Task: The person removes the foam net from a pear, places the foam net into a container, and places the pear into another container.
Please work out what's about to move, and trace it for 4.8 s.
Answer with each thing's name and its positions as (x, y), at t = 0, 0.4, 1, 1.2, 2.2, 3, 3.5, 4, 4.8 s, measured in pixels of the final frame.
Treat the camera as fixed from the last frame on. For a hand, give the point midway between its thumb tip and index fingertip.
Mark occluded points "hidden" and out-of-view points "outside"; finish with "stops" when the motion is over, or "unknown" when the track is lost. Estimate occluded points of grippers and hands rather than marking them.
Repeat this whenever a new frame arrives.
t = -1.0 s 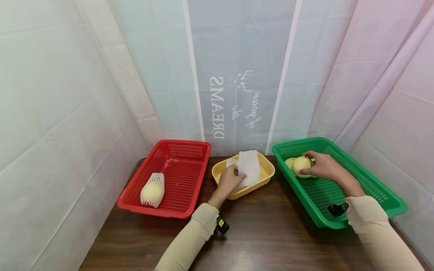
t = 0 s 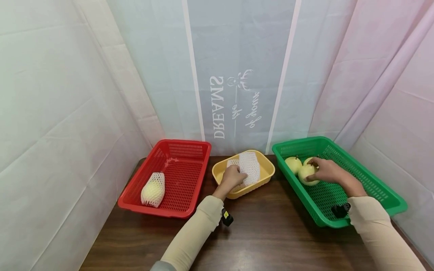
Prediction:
right hand: (312, 173) (313, 175) (311, 178) (311, 178) (313, 179) (313, 174) (312, 170) (309, 170) (295, 174)

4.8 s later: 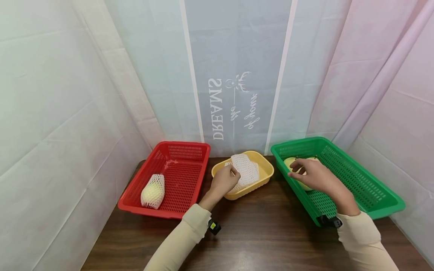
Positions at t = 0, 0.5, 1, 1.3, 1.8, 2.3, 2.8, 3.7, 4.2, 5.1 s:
left hand: (241, 176) (238, 177) (237, 175) (235, 174) (231, 171) (226, 170) (219, 168) (203, 163) (194, 160) (177, 161)
right hand: (293, 174) (282, 176) (272, 178) (264, 178) (249, 180) (234, 180) (221, 183) (208, 182) (204, 183) (203, 185)

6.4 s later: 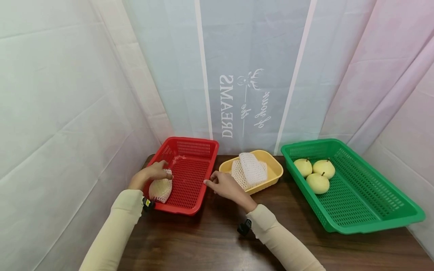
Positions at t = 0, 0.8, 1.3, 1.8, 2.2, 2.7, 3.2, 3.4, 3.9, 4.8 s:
yellow pear: (159, 187) (161, 187) (165, 187) (167, 186) (167, 185) (167, 184) (171, 182) (173, 180) (177, 175) (190, 169)
white foam net: (161, 187) (163, 186) (167, 186) (169, 186) (169, 185) (170, 184) (174, 182) (175, 180) (180, 176) (193, 169)
left hand: (172, 173) (170, 180) (174, 184) (175, 187) (175, 187) (175, 185) (178, 182) (180, 180) (183, 172) (198, 168)

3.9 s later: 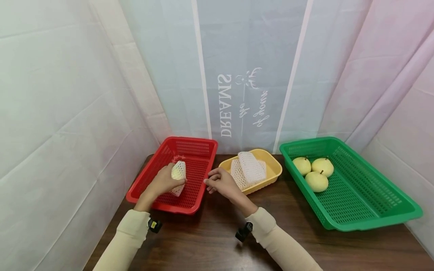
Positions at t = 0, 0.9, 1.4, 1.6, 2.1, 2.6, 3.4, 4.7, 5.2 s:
yellow pear: (176, 175) (188, 169) (198, 167) (202, 167) (210, 171) (220, 176) (234, 186) (245, 208) (245, 211)
white foam net: (178, 176) (191, 169) (200, 167) (204, 167) (211, 169) (222, 175) (234, 183) (245, 207) (245, 210)
left hand: (182, 172) (197, 167) (206, 165) (210, 165) (218, 168) (224, 174) (239, 185) (251, 211) (250, 213)
right hand: (208, 179) (207, 180) (210, 177) (214, 176) (220, 176) (230, 181) (246, 188) (255, 211) (255, 213)

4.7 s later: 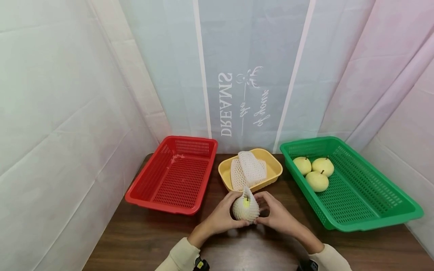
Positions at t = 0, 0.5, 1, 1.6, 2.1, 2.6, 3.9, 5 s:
left hand: (252, 211) (251, 213) (250, 213) (252, 213) (252, 215) (252, 216) (245, 215) (243, 212)
right hand: (256, 211) (256, 213) (256, 205) (246, 202) (251, 205) (251, 209) (248, 217) (250, 210)

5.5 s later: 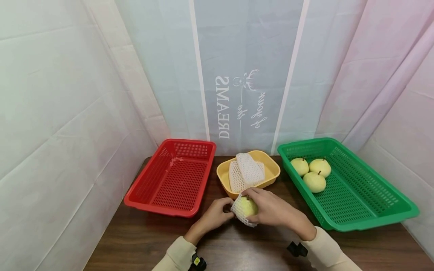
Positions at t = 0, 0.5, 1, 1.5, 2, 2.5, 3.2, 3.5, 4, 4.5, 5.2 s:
yellow pear: (248, 208) (249, 203) (252, 199) (254, 194) (256, 186) (262, 178) (274, 168) (279, 165) (286, 162) (292, 160) (304, 158)
white foam net: (242, 212) (242, 211) (243, 210) (244, 209) (245, 206) (245, 201) (243, 189) (242, 185) (245, 177) (248, 171) (251, 167)
left hand: (239, 214) (241, 215) (241, 215) (242, 213) (242, 212) (242, 208) (239, 198) (237, 196) (241, 189) (244, 184) (249, 179)
right hand: (248, 210) (250, 206) (252, 203) (254, 197) (257, 188) (263, 178) (276, 169) (281, 165) (287, 161) (294, 159) (306, 155)

